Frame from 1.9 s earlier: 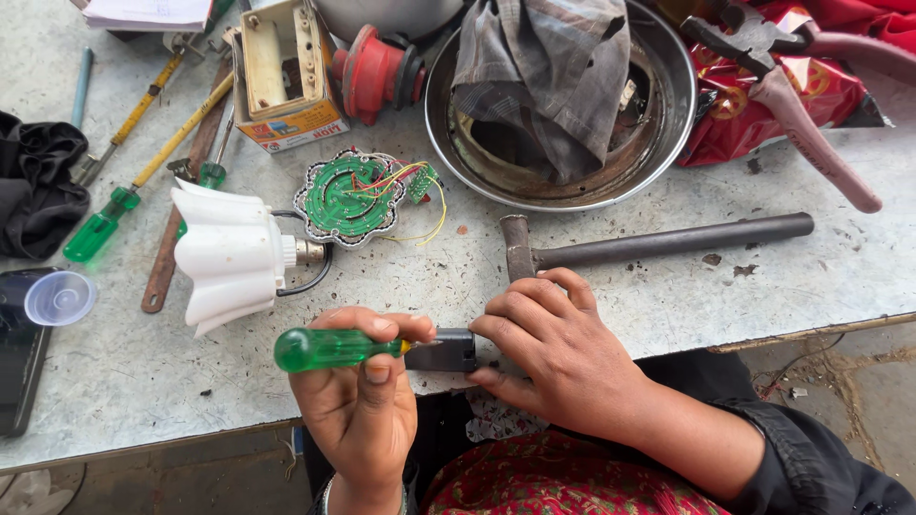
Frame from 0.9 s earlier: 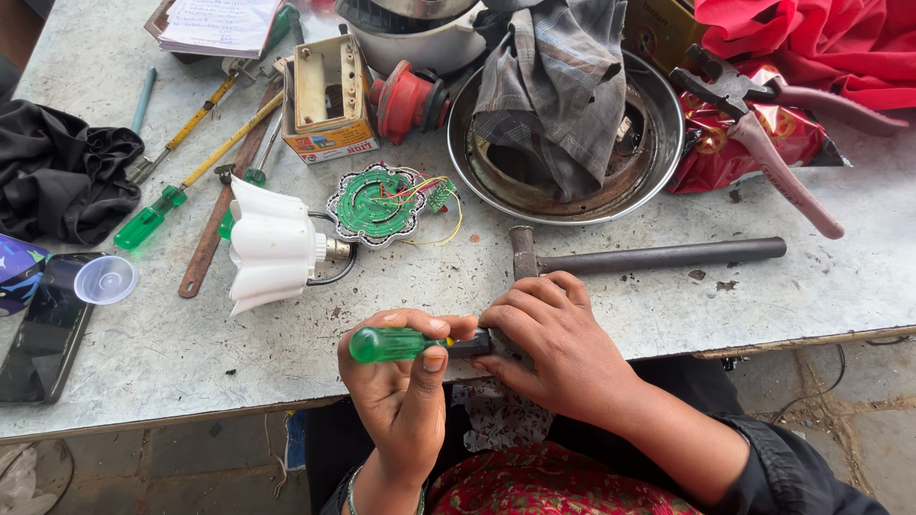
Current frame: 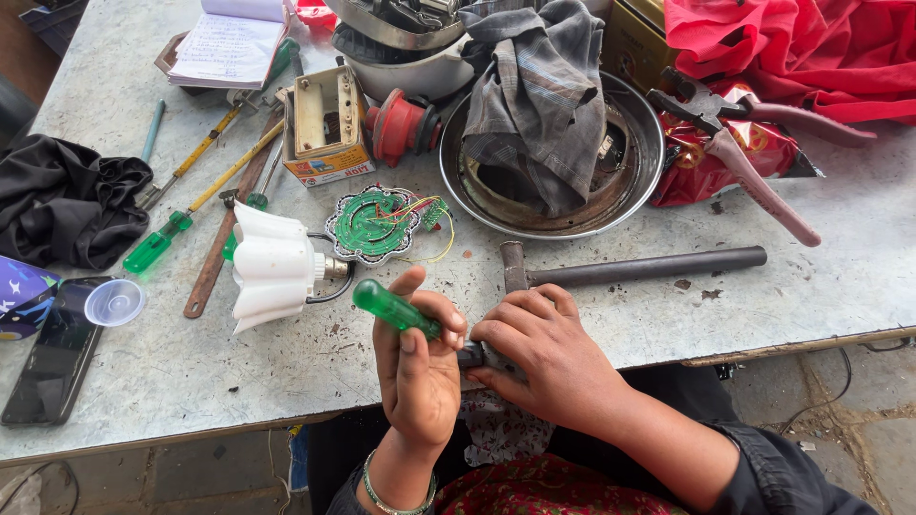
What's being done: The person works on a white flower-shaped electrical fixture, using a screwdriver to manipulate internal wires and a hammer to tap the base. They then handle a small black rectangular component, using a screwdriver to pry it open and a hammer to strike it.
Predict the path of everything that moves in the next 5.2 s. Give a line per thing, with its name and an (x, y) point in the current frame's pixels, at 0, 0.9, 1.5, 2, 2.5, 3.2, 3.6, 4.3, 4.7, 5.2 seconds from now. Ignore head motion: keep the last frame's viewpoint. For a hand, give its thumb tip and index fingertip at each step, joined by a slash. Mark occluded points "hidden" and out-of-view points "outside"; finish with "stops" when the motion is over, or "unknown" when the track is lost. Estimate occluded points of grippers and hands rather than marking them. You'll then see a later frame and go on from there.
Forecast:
small green-handled screwdriver: (411, 319) (424, 306) (425, 306) (426, 305) (469, 320) (490, 318) (492, 310) (475, 303) (469, 301) (466, 300)
claw hammer: (615, 270) (615, 270) (615, 270) (615, 270) (615, 270) (631, 283) (699, 254) (699, 296) (682, 240) outside
small black rectangular component: (471, 355) (470, 352) (472, 354) (474, 352) hidden hidden hidden (446, 381) stops
left hand: (406, 335)/(413, 275) (447, 329)/(430, 274) (443, 328)/(425, 268) (446, 328)/(428, 271) (483, 347)/(483, 292) (499, 351)/(504, 300) (500, 345)/(505, 292) (482, 339)/(487, 278) (477, 337)/(483, 282) (472, 337)/(474, 278)
right hand: (478, 380)/(480, 335) (479, 377)/(472, 326) (485, 378)/(484, 342) (481, 378)/(470, 325) (496, 370)/(484, 327) (592, 303)/(585, 268) (710, 326)/(729, 244) (713, 374)/(707, 275) (688, 314)/(669, 217) outside

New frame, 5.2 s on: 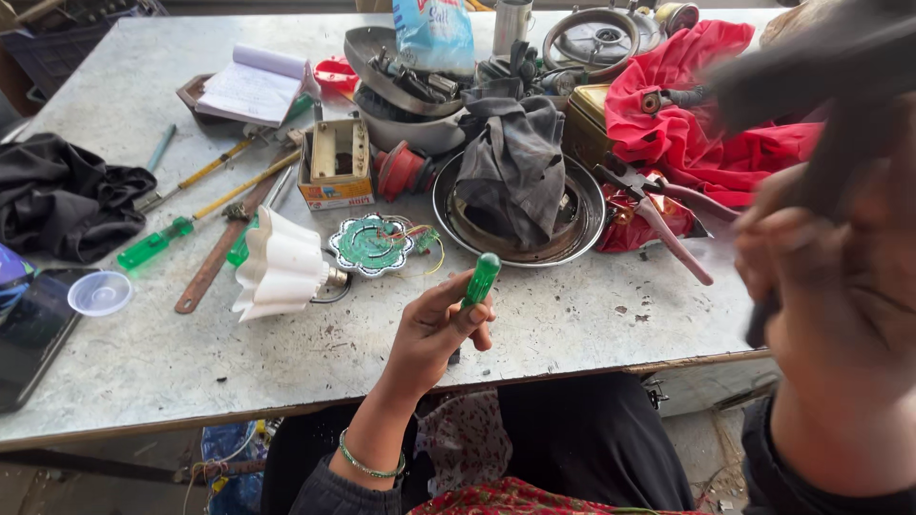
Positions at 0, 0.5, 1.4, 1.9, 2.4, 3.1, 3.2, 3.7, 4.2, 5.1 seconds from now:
small green-handled screwdriver: (478, 289) (482, 292) (450, 275) (455, 281) (462, 284) (466, 295) (462, 278) (470, 280) (469, 287) (455, 264)
claw hammer: (830, 172) (635, 237) (623, 257) (648, 177) (724, 130) (549, 238) (628, 165) (560, 225) (582, 195) (612, 257)
left hand: (481, 317)/(485, 273) (486, 320)/(491, 275) (460, 298)/(460, 260) (467, 303)/(470, 271) (473, 306)/(477, 267) (480, 309)/(490, 284) (468, 307)/(472, 267) (478, 306)/(485, 269) (480, 308)/(485, 270) (465, 285)/(474, 265)
right hand: (753, 238)/(768, 167) (658, 271)/(650, 197) (622, 292)/(608, 223) (652, 242)/(636, 154) (687, 198)/(682, 84) (577, 302)/(532, 231) (635, 250)/(616, 148) (625, 227)/(592, 161) (613, 247)/(580, 191) (618, 298)/(594, 234)

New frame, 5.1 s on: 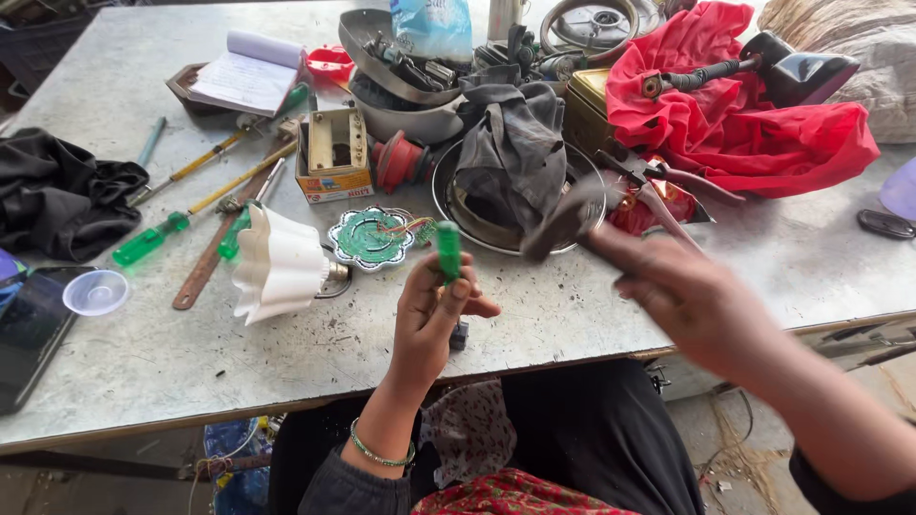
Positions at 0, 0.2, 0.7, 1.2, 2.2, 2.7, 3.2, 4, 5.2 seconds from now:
small green-handled screwdriver: (451, 265) (420, 266) (400, 303) (429, 328) (441, 292) (442, 303) stops
claw hammer: (608, 250) (620, 323) (602, 309) (583, 284) (583, 284) (583, 284) (583, 284) (583, 284) (641, 383)
small black rectangular component: (458, 336) (458, 336) (454, 333) (475, 317) (486, 342) (485, 352) (421, 341) (458, 355) (456, 370)
left hand: (462, 286)/(470, 265) (429, 280)/(437, 261) (430, 302)/(421, 295) (467, 336)/(446, 315) (437, 314)/(436, 276) (489, 374)/(485, 331) (423, 353)/(401, 330) (476, 373)/(461, 315) (464, 395)/(458, 350)
right hand: (617, 292)/(590, 228) (591, 332)/(566, 282) (577, 320)/(545, 290) (528, 338)/(522, 290) (496, 373)/(490, 331) (491, 376)/(485, 331) (482, 359)/(485, 315) (493, 350)/(489, 319) (617, 419)/(605, 374)

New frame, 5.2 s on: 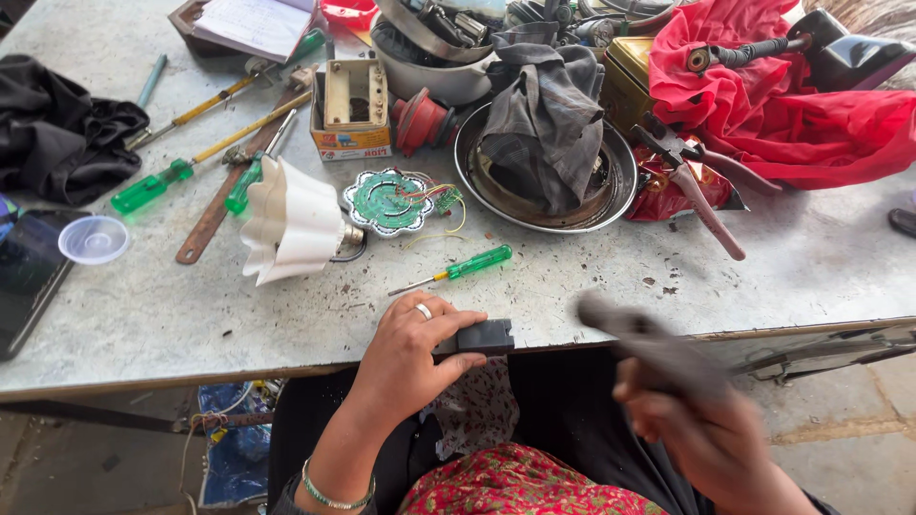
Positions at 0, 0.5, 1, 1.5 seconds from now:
claw hammer: (666, 365) (768, 363) (608, 345) (605, 343)
left hand: (481, 364)/(478, 317) (483, 365)/(479, 318) (483, 359)/(482, 311) (467, 341)/(481, 313)
right hand: (642, 400)/(632, 353) (692, 386)/(684, 372) (620, 351)/(614, 320) (594, 360)/(596, 334)

